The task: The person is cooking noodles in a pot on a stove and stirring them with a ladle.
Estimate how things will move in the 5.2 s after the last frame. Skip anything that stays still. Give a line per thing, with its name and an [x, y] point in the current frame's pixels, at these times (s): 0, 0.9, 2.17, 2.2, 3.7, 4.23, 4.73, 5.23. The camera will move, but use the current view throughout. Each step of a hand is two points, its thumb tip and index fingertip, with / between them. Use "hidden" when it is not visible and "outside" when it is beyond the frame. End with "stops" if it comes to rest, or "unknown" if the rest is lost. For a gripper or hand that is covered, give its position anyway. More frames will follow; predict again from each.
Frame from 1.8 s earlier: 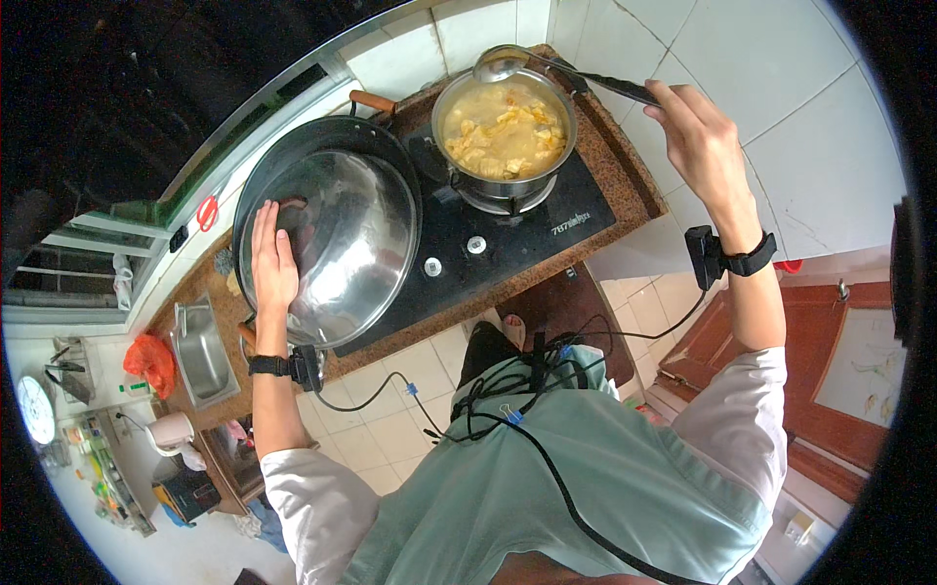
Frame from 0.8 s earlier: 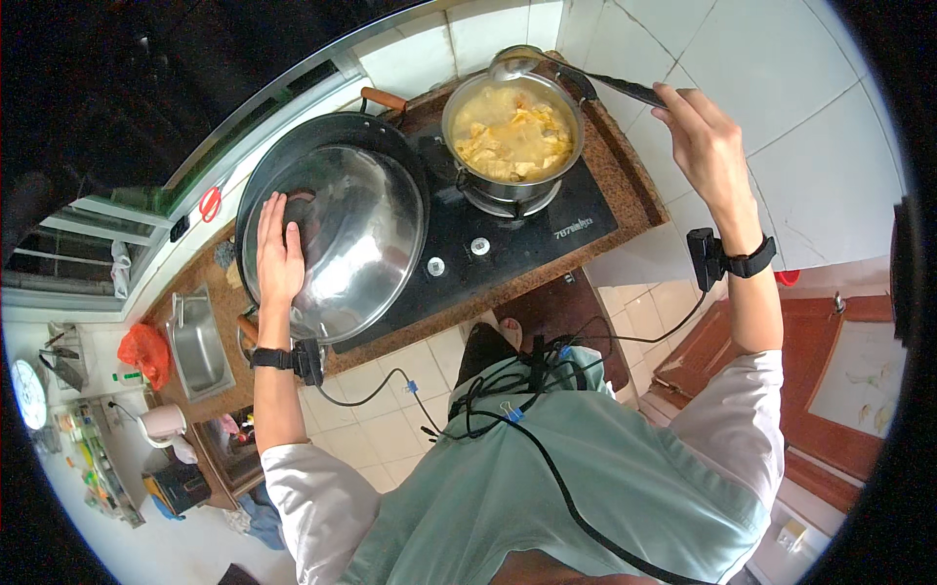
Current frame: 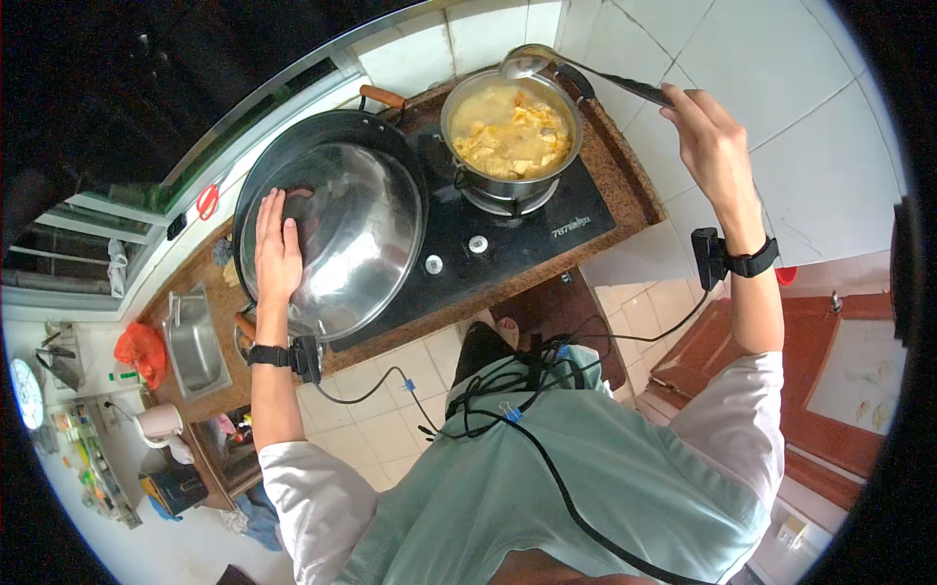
steel ladle: [577, 64] [590, 77] [598, 90] [597, 90] [592, 85] [599, 89] stops
right hand: [668, 112]/[666, 87] [678, 126]/[679, 105] [680, 137]/[682, 117] [681, 137]/[682, 117] [673, 128]/[674, 112] [677, 131]/[679, 114] stops

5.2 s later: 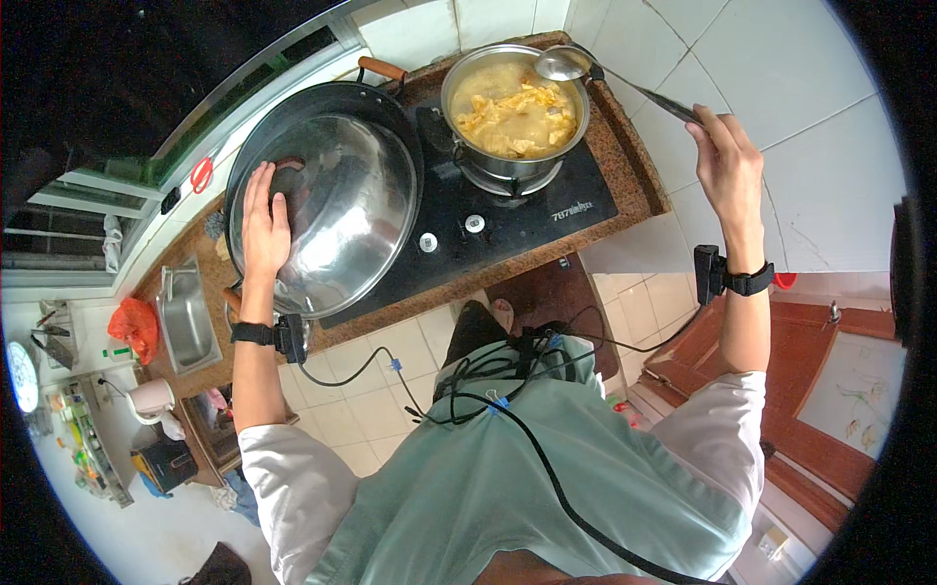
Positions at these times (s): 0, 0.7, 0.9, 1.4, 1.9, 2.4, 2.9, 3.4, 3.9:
right hand: [693, 125]/[697, 108] [696, 134]/[700, 118] [692, 136]/[696, 120] [685, 137]/[690, 122] [686, 134]/[693, 120] [681, 141]/[685, 126] [682, 139]/[687, 123] stops

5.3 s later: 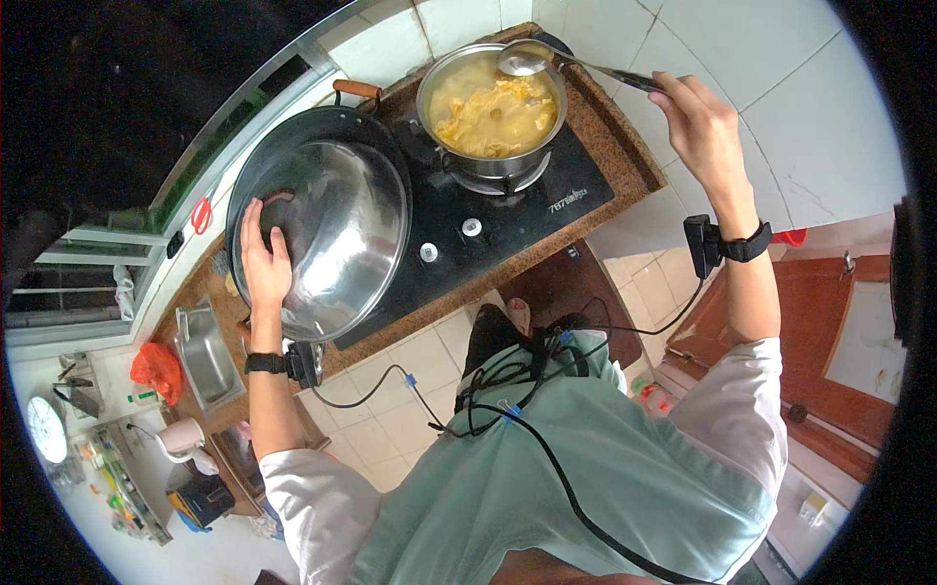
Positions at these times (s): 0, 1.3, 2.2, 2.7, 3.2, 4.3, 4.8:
steel ladle: [572, 60] [606, 69] [594, 68] [573, 70] [565, 80] [578, 81] [578, 76]
right hand: [657, 94]/[658, 78] [649, 84]/[650, 69] [634, 81]/[633, 61] [600, 81]/[593, 65] [570, 108]/[568, 97] [579, 106]/[573, 88] [609, 112]/[611, 90]

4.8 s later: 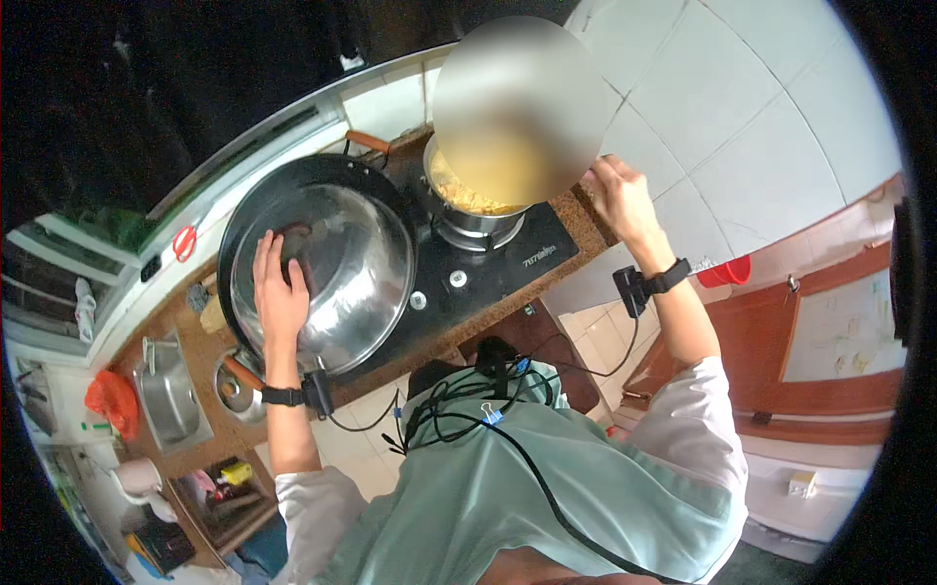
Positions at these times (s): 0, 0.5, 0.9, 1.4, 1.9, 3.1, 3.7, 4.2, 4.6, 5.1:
steel ladle: [563, 146] [564, 143] [576, 158] [558, 122] [541, 132] [570, 133] [571, 126] [581, 140] [585, 137] [553, 112]
left hand: [288, 263]/[276, 237] [260, 256]/[249, 242] [263, 318]/[256, 308] [382, 436]/[379, 429] [460, 301]/[439, 300] [459, 276]/[442, 289] [457, 273]/[439, 289] [456, 273]/[438, 288] [455, 274]/[441, 290] [462, 269]/[450, 280]
right hand: [585, 174]/[588, 157] [594, 180]/[600, 167] [624, 184]/[627, 172] [619, 149]/[615, 138] [611, 138]/[607, 129] [611, 149]/[611, 138] [623, 151]/[622, 142] [625, 161]/[624, 151] [637, 164]/[636, 155] [642, 156]/[639, 145]

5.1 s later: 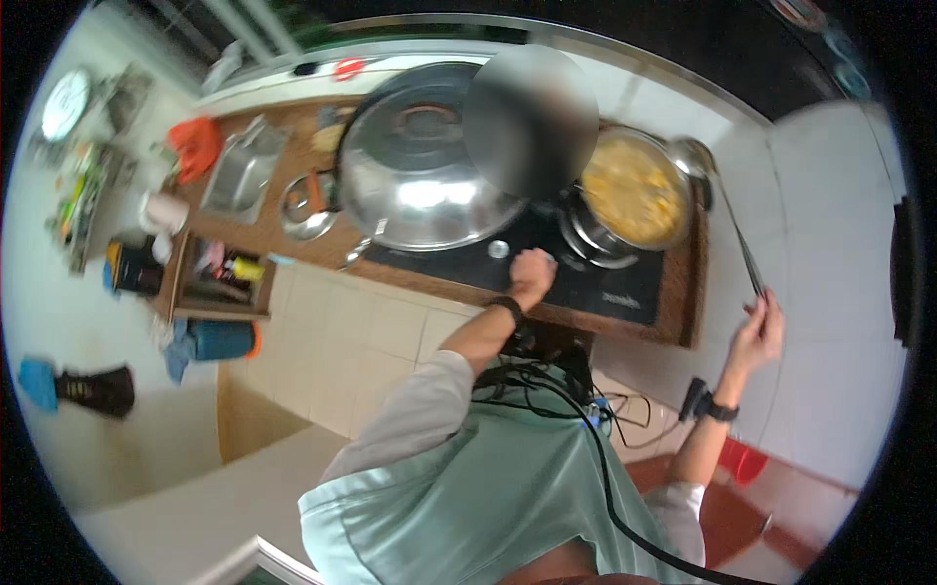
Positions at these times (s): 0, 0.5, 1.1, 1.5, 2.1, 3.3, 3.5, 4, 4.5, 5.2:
steel ladle: [723, 197] [714, 216] [716, 242] [695, 201] [685, 215] [726, 242] [719, 234] [705, 243] [718, 254] [725, 232]
left hand: [556, 263]/[540, 263] [554, 266]/[530, 260] [422, 306]/[412, 322] [306, 311]/[310, 324] [314, 276]/[317, 280] [362, 359]/[362, 367] [358, 346]/[359, 354] [344, 285]/[347, 288] [348, 289]/[352, 290] [366, 357]/[366, 365]
right hand: [762, 299]/[768, 288] [750, 312]/[755, 302] [742, 327]/[748, 317] [725, 289]/[734, 282] [706, 344]/[715, 335] [743, 292]/[751, 284] [737, 296]/[745, 289] [718, 342]/[726, 334] [733, 335]/[740, 330] [763, 301]/[761, 295]

